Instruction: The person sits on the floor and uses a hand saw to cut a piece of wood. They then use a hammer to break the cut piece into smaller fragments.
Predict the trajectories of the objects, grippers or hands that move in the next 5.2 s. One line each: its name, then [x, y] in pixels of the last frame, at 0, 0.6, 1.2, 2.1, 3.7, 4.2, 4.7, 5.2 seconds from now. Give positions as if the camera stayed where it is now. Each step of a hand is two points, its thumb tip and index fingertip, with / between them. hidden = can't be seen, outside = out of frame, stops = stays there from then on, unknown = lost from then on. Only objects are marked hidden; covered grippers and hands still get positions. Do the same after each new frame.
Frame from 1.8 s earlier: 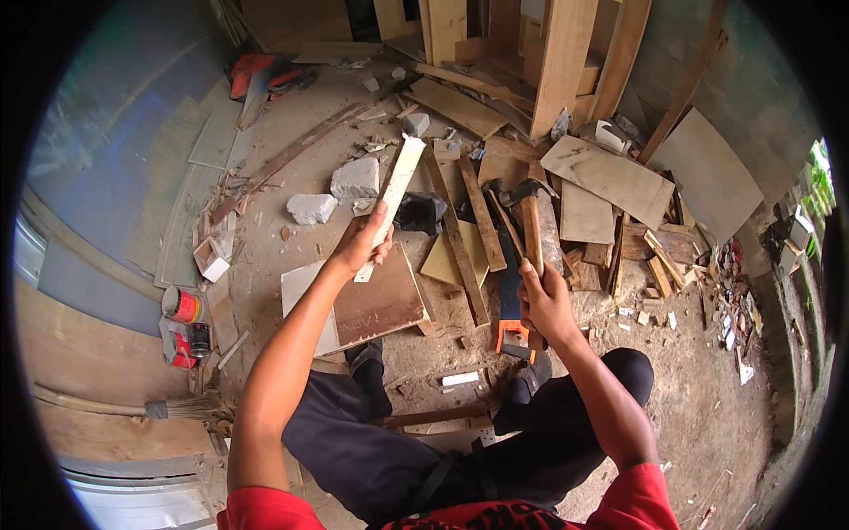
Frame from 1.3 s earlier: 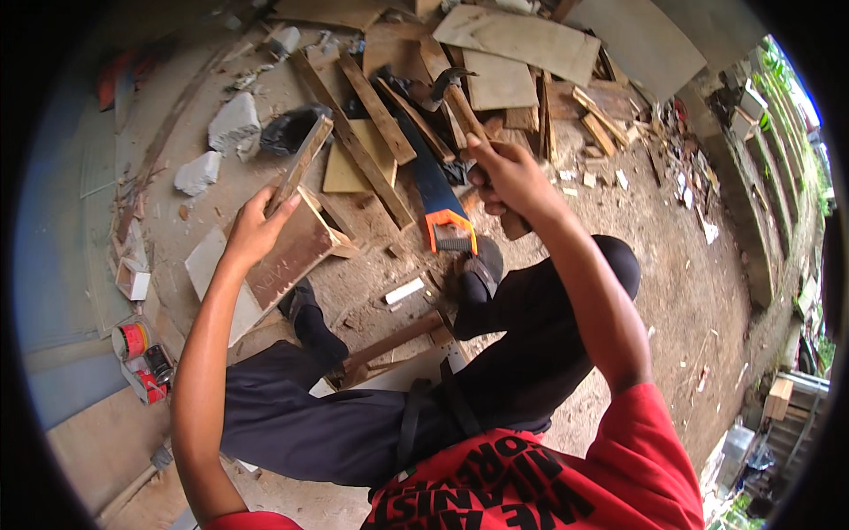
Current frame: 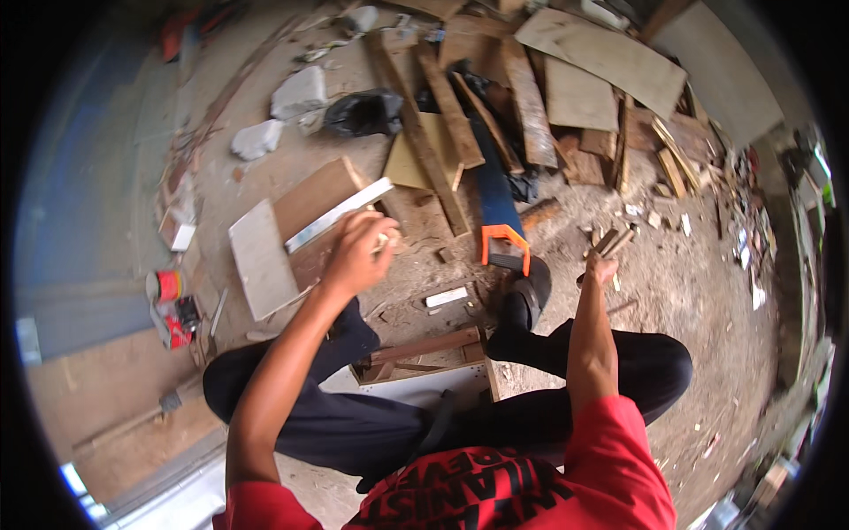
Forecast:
claw hammer with wooden handle: [605, 249] [475, 191] [490, 161] [479, 189] [414, 300] [411, 297] [453, 294] [469, 258]
short cream wood piece: [382, 241] [418, 178] [354, 172] [359, 214] [375, 245] [374, 234] [398, 248] [410, 241]
left hand: [389, 239]/[393, 225] [414, 160]/[439, 162] [377, 184]/[346, 163] [353, 195]/[376, 200] [373, 246]/[364, 242] [366, 233]/[383, 245] [396, 246]/[393, 245] [406, 233]/[419, 241]
right hand: [590, 246]/[597, 257] [430, 211]/[434, 198] [483, 193]/[485, 212] [463, 229]/[469, 235] [435, 326]/[449, 328] [442, 317]/[447, 323] [469, 319]/[486, 317] [478, 282]/[496, 283]

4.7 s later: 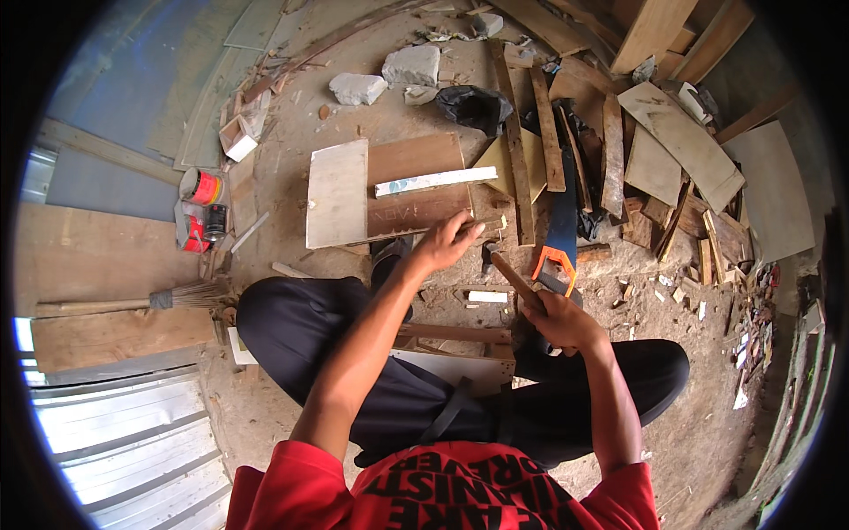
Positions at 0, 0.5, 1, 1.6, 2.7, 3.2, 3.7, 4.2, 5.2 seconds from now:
claw hammer with wooden handle: [519, 285] [534, 262] [587, 220] [604, 236] [597, 234] [593, 240] [588, 247] [521, 260] [529, 251]
long white wood strip with blue mark: [435, 180] [435, 180] [435, 180] [435, 180] [398, 189] [423, 196] [438, 201] [454, 176] [443, 222]
short cream wood piece: [483, 228] [487, 227] [508, 228] [534, 203] [539, 198] stops
left hand: [481, 226]/[468, 227] [490, 219]/[491, 232] [526, 245]/[518, 223] [558, 227]/[541, 190] [379, 167]/[379, 176] [436, 205]/[417, 181] [448, 202]/[443, 189] [462, 190]/[455, 170] [447, 192]/[466, 204]
right hand: [528, 310]/[538, 315] [537, 284]/[548, 291] [560, 237]/[564, 244] [598, 230]/[586, 250] [588, 235]/[576, 256] [588, 243]/[574, 267] [589, 249]/[572, 265] [540, 281]/[531, 303] [526, 275]/[521, 283]

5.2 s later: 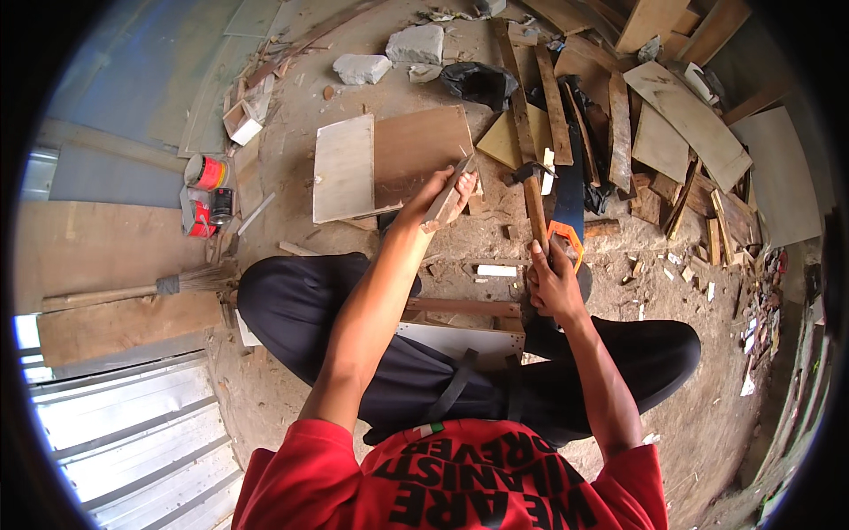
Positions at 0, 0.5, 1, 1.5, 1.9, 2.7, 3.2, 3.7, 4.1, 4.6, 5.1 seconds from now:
claw hammer with wooden handle: [537, 220] [541, 220] [541, 216] [525, 169] [537, 135] [534, 154] [545, 135] [569, 223] [555, 128] [539, 153] [511, 192]
long white wood strip with blue mark: [450, 193] [447, 194] [454, 173] [438, 178] stops
left hand: [453, 164]/[473, 176] [448, 164]/[467, 176] [463, 165]/[466, 154] [474, 175]/[462, 161] stops
right hand: [534, 244]/[529, 253] [539, 243]/[535, 253] [538, 246]/[536, 256] [518, 207]/[527, 209] [532, 170]/[542, 177] [530, 190]/[536, 204] [542, 173]/[532, 194] [573, 242]/[560, 270] [543, 167]/[530, 183] [544, 195]/[528, 227] [516, 215]/[512, 239]

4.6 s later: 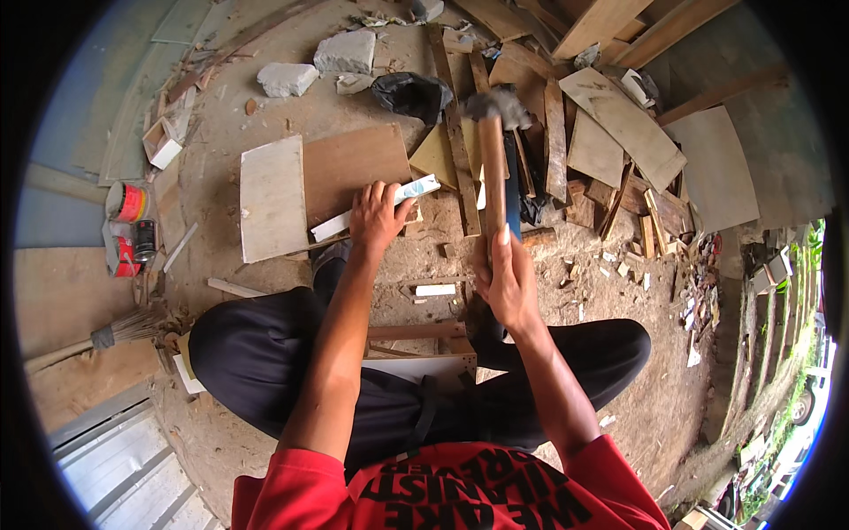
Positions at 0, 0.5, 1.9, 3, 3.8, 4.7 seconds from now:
claw hammer with wooden handle: [495, 183] [456, 214] [497, 278] [524, 248] [493, 235] [570, 265]
long white wood strip with blue mark: [377, 208] [377, 207] [395, 176] [422, 148] [369, 174] [369, 174]
left hand: [410, 200]/[395, 187] [413, 200]/[395, 186] [412, 169]/[393, 168] [406, 163]/[376, 192] [468, 159]/[463, 163] [482, 230]/[484, 237]
right hand: [502, 229]/[482, 260] [462, 241]/[456, 263] [469, 272]/[462, 306] [481, 251]/[464, 282] [464, 262]/[465, 278] [535, 265]/[530, 280]

